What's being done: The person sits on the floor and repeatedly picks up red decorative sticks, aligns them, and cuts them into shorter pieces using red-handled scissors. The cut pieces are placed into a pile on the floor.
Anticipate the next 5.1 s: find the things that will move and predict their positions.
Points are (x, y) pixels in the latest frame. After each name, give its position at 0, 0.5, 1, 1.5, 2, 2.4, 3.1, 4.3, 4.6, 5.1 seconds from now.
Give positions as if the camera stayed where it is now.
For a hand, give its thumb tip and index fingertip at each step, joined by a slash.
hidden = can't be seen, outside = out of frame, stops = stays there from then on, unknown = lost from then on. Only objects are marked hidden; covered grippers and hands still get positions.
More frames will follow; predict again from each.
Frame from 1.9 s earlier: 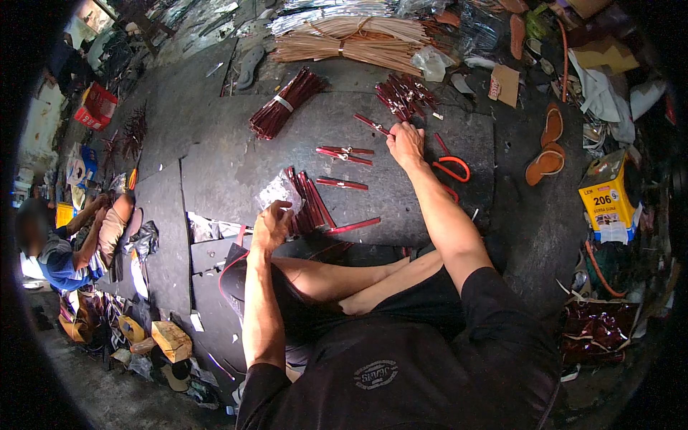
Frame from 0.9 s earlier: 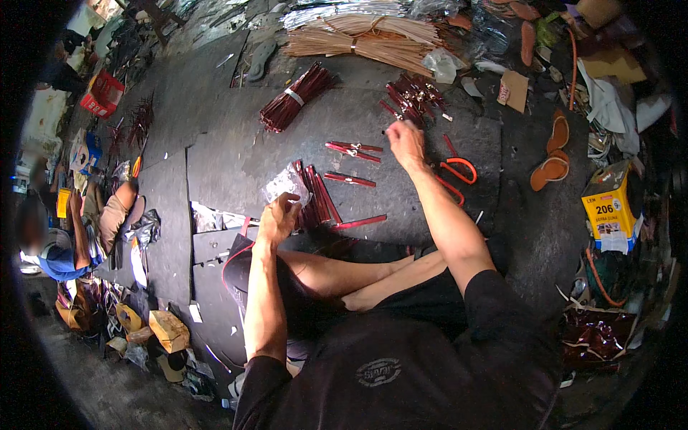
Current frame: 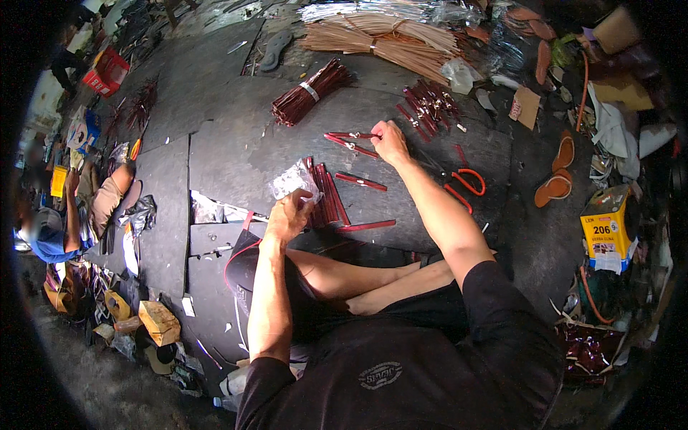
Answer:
plain red strip: (368, 226) (368, 226) (368, 226) (360, 226) (364, 223) (367, 222) (369, 208) (368, 200) (370, 196) (383, 197)
left hand: (311, 203)/(307, 197) (311, 205)/(308, 197) (316, 209)/(313, 202) (330, 184)/(328, 169) (328, 185)/(329, 177) (333, 190)/(332, 184) (338, 199)/(339, 197) (350, 193)/(352, 193) (339, 187)/(340, 183) (335, 177)/(336, 173)
right hand: (372, 138)/(375, 132) (375, 151)/(375, 146) (394, 220)/(397, 210) (375, 224)/(381, 208) (380, 227)/(377, 199) (386, 221)/(385, 206) (390, 209)/(393, 205) (374, 205)/(374, 207) (391, 198)/(388, 199) (410, 194)/(404, 194)

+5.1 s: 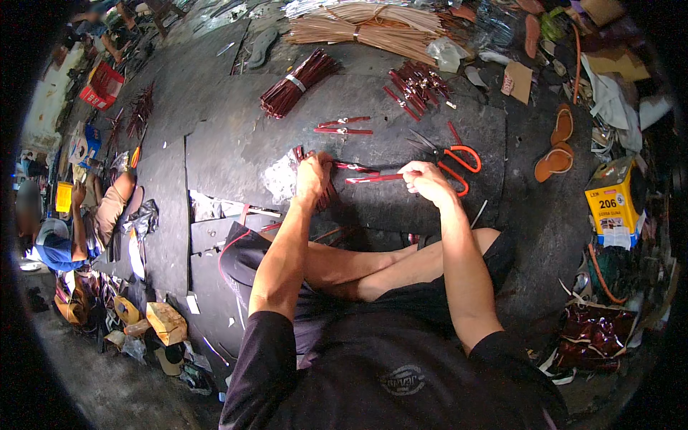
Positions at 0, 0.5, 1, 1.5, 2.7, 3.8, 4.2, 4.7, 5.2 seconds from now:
left hand: (330, 164)/(331, 160) (337, 175)/(340, 167) (362, 204)/(352, 175) stops
right hand: (405, 175)/(400, 176) (393, 179)/(393, 177) (392, 179)/(397, 179) (391, 180)/(397, 176) (385, 177)/(378, 169) (388, 173)/(384, 165) (392, 175)/(389, 170) stops

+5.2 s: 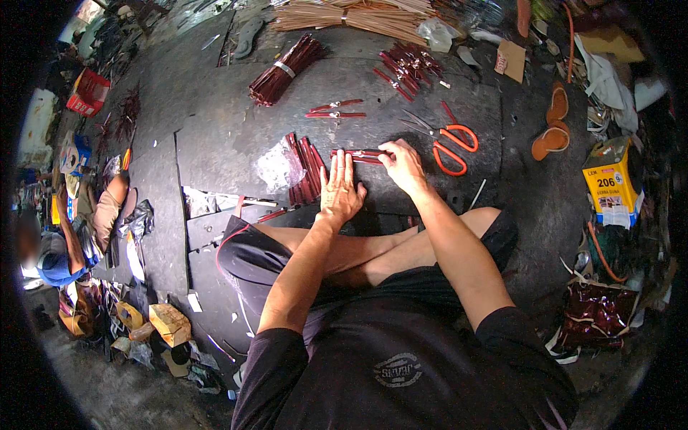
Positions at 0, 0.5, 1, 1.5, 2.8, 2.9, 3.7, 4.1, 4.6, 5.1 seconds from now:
red-handled scissors: (445, 141) (445, 141) (445, 141) (445, 141) (398, 194) (397, 193) (392, 187) (393, 186) (392, 179) (391, 175)
left hand: (360, 186)/(347, 155) (360, 186)/(347, 155) (361, 187)/(348, 156) (361, 187)/(348, 156) (363, 191)/(349, 160) (363, 190)/(349, 159) (363, 188)/(350, 159) (363, 188)/(350, 158) (360, 189)/(350, 157) (365, 179)/(373, 188)
right hand: (386, 155)/(384, 149) (384, 159)/(383, 154) (384, 159)/(385, 157) (385, 162)/(386, 158) (410, 160)/(389, 215) (410, 159)/(388, 214) (400, 157)/(383, 210) (401, 154)/(384, 209) (396, 143)/(386, 206) (393, 139)/(388, 204)

